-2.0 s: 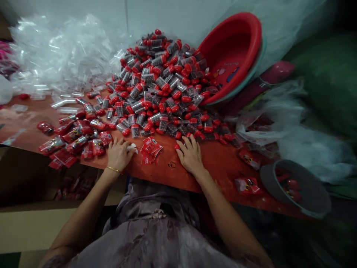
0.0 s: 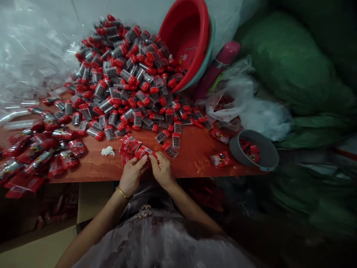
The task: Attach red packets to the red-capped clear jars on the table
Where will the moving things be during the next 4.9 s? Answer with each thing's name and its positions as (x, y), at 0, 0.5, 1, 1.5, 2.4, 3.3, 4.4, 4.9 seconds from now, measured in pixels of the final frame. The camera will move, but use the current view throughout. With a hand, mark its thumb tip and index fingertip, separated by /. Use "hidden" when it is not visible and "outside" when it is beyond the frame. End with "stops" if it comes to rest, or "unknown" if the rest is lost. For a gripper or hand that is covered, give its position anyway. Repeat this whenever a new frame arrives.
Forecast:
red packet: (144, 153) (146, 154) (146, 158) (143, 159) (150, 161) (153, 148) (146, 153) (61, 151)
red-capped clear jar: (170, 150) (167, 153) (169, 156) (165, 154) (167, 170) (162, 160) (154, 158) (61, 151)
left hand: (148, 156)/(146, 156) (146, 151)/(145, 155) (145, 153)/(146, 158) (143, 153)/(144, 158) (150, 155)/(149, 159) (157, 155)/(157, 156) (155, 155)/(159, 156) (56, 151)/(79, 142)
right hand: (151, 155)/(149, 163) (170, 157)/(167, 149) (169, 155)/(176, 164) (173, 157)/(169, 147) (169, 173)/(166, 164) (160, 163)/(161, 153) (151, 164)/(158, 168) (172, 146)/(176, 137)

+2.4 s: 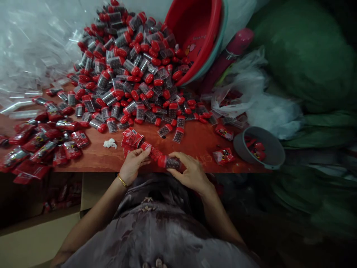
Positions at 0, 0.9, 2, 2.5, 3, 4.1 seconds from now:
red packet: (152, 153) (155, 140) (148, 144) (63, 140) stops
red-capped clear jar: (169, 162) (164, 153) (156, 149) (63, 140) stops
red packet: hidden hidden hidden hidden (132, 135) (148, 142)
left hand: (152, 148)/(151, 152) (159, 148)/(159, 149) (157, 147)/(161, 149) (59, 141)/(81, 133) (132, 139)/(133, 138) (147, 139)/(143, 145)
right hand: (171, 167)/(168, 158) (162, 156)/(163, 146) (153, 157)/(159, 161) (175, 140)/(179, 131) (173, 146)/(178, 137) (167, 138)/(163, 142)

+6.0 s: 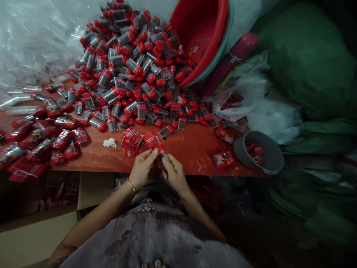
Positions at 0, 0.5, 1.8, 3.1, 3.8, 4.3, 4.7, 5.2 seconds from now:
red packet: (153, 142) (150, 145) hidden (60, 136) stops
red-capped clear jar: (161, 154) (159, 156) hidden (60, 136) stops
red packet: hidden hidden hidden (140, 137) (150, 133) (157, 130) (137, 118) (150, 132)
red-capped clear jar: (166, 132) (166, 132) (166, 145) (178, 148) stops
left hand: (160, 151)/(161, 155) (163, 152)/(166, 151) (55, 127)/(82, 125) (140, 141)/(142, 134) (146, 137)/(142, 133) (145, 129)/(145, 124) (139, 119)/(140, 125) (149, 133)/(150, 139)
right hand: (163, 158)/(160, 163) (160, 158)/(157, 161) (163, 146)/(163, 141) (145, 140)/(143, 139) (160, 136)/(157, 145) (167, 129)/(166, 139) (154, 129)/(152, 131) (156, 134)/(153, 137)

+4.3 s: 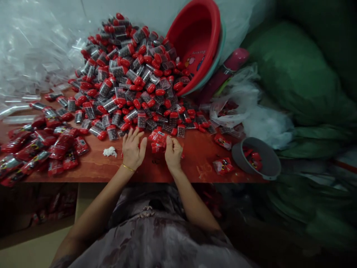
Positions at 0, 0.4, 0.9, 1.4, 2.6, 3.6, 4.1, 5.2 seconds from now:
red packet: (158, 138) (138, 127) (152, 141) (159, 149) (158, 156) (153, 155) (155, 153) (82, 144)
red-capped clear jar: (179, 157) (179, 157) (179, 157) (179, 157) (179, 174) (166, 167) (166, 165) (82, 144)
left hand: (146, 138)/(146, 132) (141, 128)/(141, 134) (151, 142)/(152, 148) (158, 151)/(156, 147) (160, 153)/(157, 154) (163, 159)/(164, 158) (163, 162)/(165, 166) (105, 143)/(103, 139)
right hand: (168, 137)/(168, 147) (155, 138)/(153, 139) (157, 143)/(154, 146) (161, 151)/(157, 155) (182, 176)/(180, 172) (163, 169)/(162, 168) (164, 166)/(164, 166) (156, 155)/(153, 150)

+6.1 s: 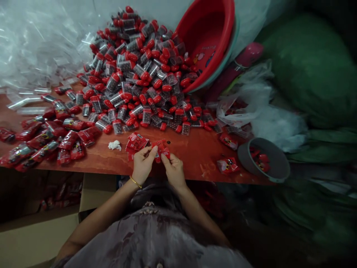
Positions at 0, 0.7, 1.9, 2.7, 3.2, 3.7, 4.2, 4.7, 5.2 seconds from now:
red packet: (161, 150) (153, 146) (160, 148) (164, 155) (163, 150) (160, 145) (155, 148) (68, 150) (68, 150)
red-capped clear jar: hidden hidden (187, 149) (174, 163) (176, 160) (167, 154) (160, 153) (68, 150) (68, 150)
red-capped clear jar: hidden hidden (187, 128) (187, 128) (187, 128) (187, 128) (187, 128) (182, 131) (174, 145)
left hand: (160, 148)/(160, 152) (155, 143)/(151, 148) (161, 149)/(157, 153) (166, 154)/(163, 156) (172, 160)/(166, 154) (167, 153)/(167, 156) (163, 157)/(160, 163) (77, 138)/(93, 136) (117, 144)/(114, 143)
right hand: (162, 155)/(158, 160) (162, 139)/(160, 140) (186, 154)/(189, 148) (173, 167)/(172, 170) (172, 163)/(170, 161) (169, 159)/(164, 158) (158, 158)/(166, 160) (174, 141)/(178, 131) (167, 158)/(170, 146)

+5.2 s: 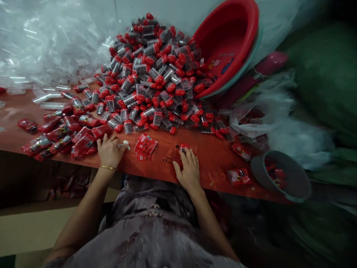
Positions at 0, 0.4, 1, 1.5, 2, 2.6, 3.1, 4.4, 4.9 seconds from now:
red packet: hidden hidden (149, 141) (160, 138) (164, 139) (176, 139) (176, 137) (168, 147) (172, 154)
red-capped clear jar: (184, 150) (184, 149) (186, 150) (187, 153) (187, 153) hidden hidden (191, 163) (186, 169)
crumpled white wad: (126, 144) (127, 143) (128, 140) (130, 137) stops
left hand: (127, 143)/(124, 142) (147, 142)/(144, 136) (149, 145)/(150, 143) (156, 142)/(153, 135) (163, 144)/(162, 147) (162, 136)/(163, 126) (171, 148)/(174, 134) (169, 144)/(166, 148) (177, 154)/(173, 155)
right hand: (175, 162)/(179, 150) (175, 162)/(178, 150) (173, 159)/(171, 152) (165, 143)/(162, 148) (170, 144)/(169, 155) (183, 140)/(178, 146) (179, 142)/(177, 142) (189, 165)/(187, 170) (183, 171)/(184, 177)

